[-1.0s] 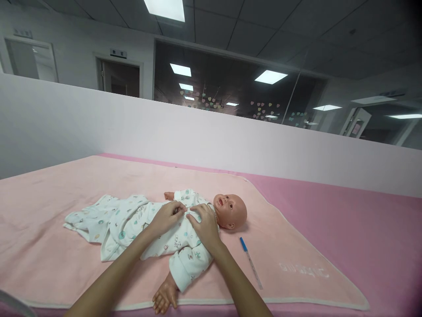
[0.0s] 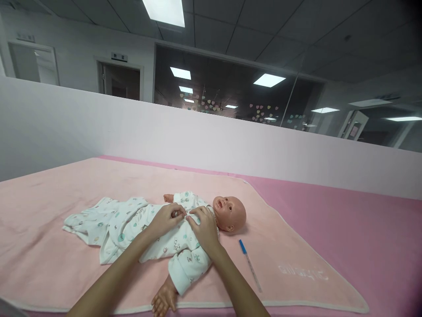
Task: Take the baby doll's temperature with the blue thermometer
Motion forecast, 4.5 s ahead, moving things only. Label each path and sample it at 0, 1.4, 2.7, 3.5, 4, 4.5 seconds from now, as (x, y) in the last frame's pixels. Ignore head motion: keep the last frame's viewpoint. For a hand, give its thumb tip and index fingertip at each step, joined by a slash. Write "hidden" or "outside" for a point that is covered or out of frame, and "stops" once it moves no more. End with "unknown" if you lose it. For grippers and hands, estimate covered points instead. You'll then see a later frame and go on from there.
left hand: (185, 213)/(187, 218) (168, 223)/(166, 220) (169, 219)/(168, 223) stops
right hand: (189, 217)/(189, 214) (175, 218)/(172, 220) stops

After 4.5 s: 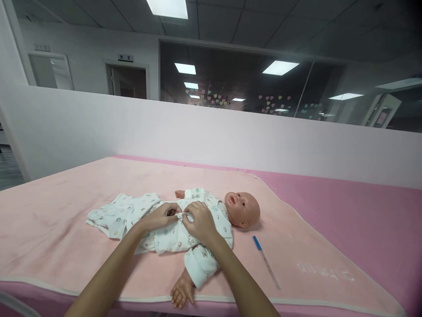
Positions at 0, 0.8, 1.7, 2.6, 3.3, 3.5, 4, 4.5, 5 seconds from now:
blue-capped thermometer: (266, 262) (266, 262) hidden (228, 177) (258, 189) (259, 229) (257, 255) stops
white patterned baby onesie: (166, 232) (165, 231) (168, 230) (168, 230) (168, 230) (168, 230) (164, 226) (169, 224) (177, 226)
left hand: (183, 216)/(180, 219) (182, 220)/(182, 217) (196, 189)/(196, 192) (200, 191)/(203, 188) (214, 209)/(216, 205) (217, 213)/(219, 208) (214, 208)/(215, 213) (210, 205)/(213, 208) (213, 209)/(216, 211)

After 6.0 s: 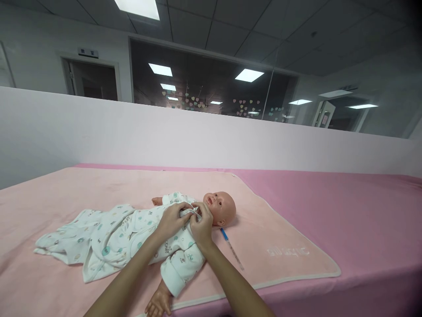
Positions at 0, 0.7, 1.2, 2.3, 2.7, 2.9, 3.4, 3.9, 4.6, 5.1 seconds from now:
white patterned baby onesie: (140, 234) (143, 237) (145, 237) (140, 239) (141, 239) (141, 239) (135, 243) (138, 242) (139, 242) (137, 239)
left hand: (191, 213)/(196, 210) (179, 214)/(181, 214) (178, 219)/(182, 217) (179, 216)/(181, 214) (181, 214)/(181, 214) (180, 213)/(181, 214) (165, 220)/(168, 220) (159, 226)/(165, 218) (155, 233)/(169, 215) (159, 222)/(164, 213)
right hand: (197, 217)/(191, 207) (199, 214)/(194, 203) (188, 218)/(182, 212) (189, 214)/(184, 214) stops

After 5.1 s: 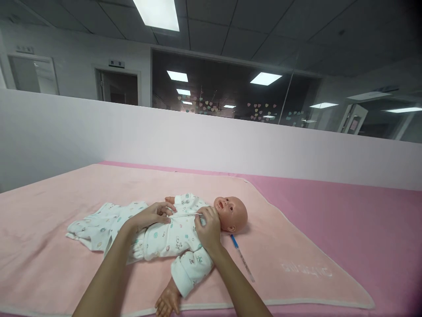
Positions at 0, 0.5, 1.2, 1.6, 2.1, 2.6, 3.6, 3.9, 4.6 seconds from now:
blue-capped thermometer: (242, 257) (242, 257) (242, 257) (242, 257) (242, 257) (242, 257) (247, 239) (205, 214) hidden
left hand: (171, 222)/(176, 213) (172, 227)/(177, 226) (167, 226)/(167, 236) (170, 224)/(173, 228) (168, 224)/(172, 221) (183, 196)/(182, 202) (197, 198)/(197, 205) (195, 196)/(195, 206) (183, 190)/(188, 183)
right hand: (200, 216)/(197, 217) (201, 216)/(197, 216) (201, 216)/(197, 217) (201, 216)/(197, 217) (201, 216)/(197, 216) (201, 218)/(196, 217) (250, 248)/(248, 250) (208, 213)/(205, 221) (204, 208)/(198, 209)

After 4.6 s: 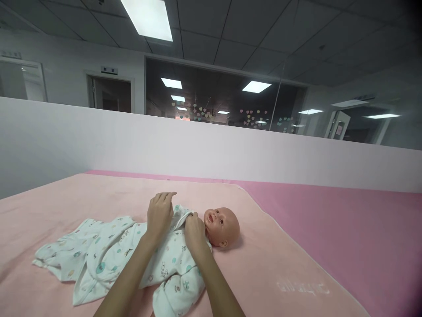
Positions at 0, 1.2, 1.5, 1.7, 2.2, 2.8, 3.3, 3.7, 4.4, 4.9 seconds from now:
left hand: (171, 203)/(177, 194) (174, 222)/(172, 214) (174, 222)/(172, 215) (174, 222)/(172, 215) (177, 221)/(172, 215) (179, 221)/(172, 214) (178, 219)/(168, 226) stops
right hand: (194, 220)/(189, 222) (196, 225)/(191, 227) (194, 222)/(191, 223) (196, 218)/(191, 214) (215, 205)/(211, 208) (227, 210)/(224, 203) (228, 212)/(221, 211) stops

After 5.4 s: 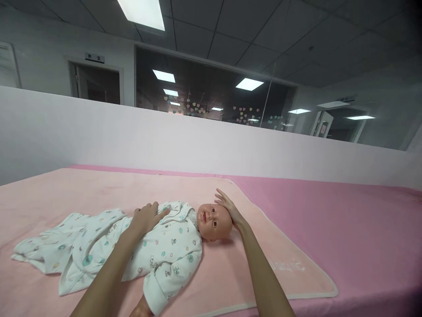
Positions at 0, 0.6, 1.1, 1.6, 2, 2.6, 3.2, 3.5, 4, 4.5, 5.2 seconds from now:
left hand: (168, 209)/(158, 216) (168, 209)/(158, 215) (168, 209)/(158, 215) (169, 209)/(158, 215) (169, 210)/(158, 215) (168, 209)/(160, 209) (164, 206)/(155, 199) (164, 198)/(160, 187) (178, 205)/(179, 212) (173, 200)/(176, 206) (181, 211)/(182, 208)
right hand: (218, 201)/(217, 189) (217, 203)/(212, 205) (217, 203)/(211, 205) (219, 201)/(215, 191) (217, 202)/(211, 204) (218, 201)/(212, 199) (222, 199)/(218, 201) (229, 199)/(224, 199) (178, 227)/(177, 232) (181, 211)/(180, 213) (199, 194)/(196, 193)

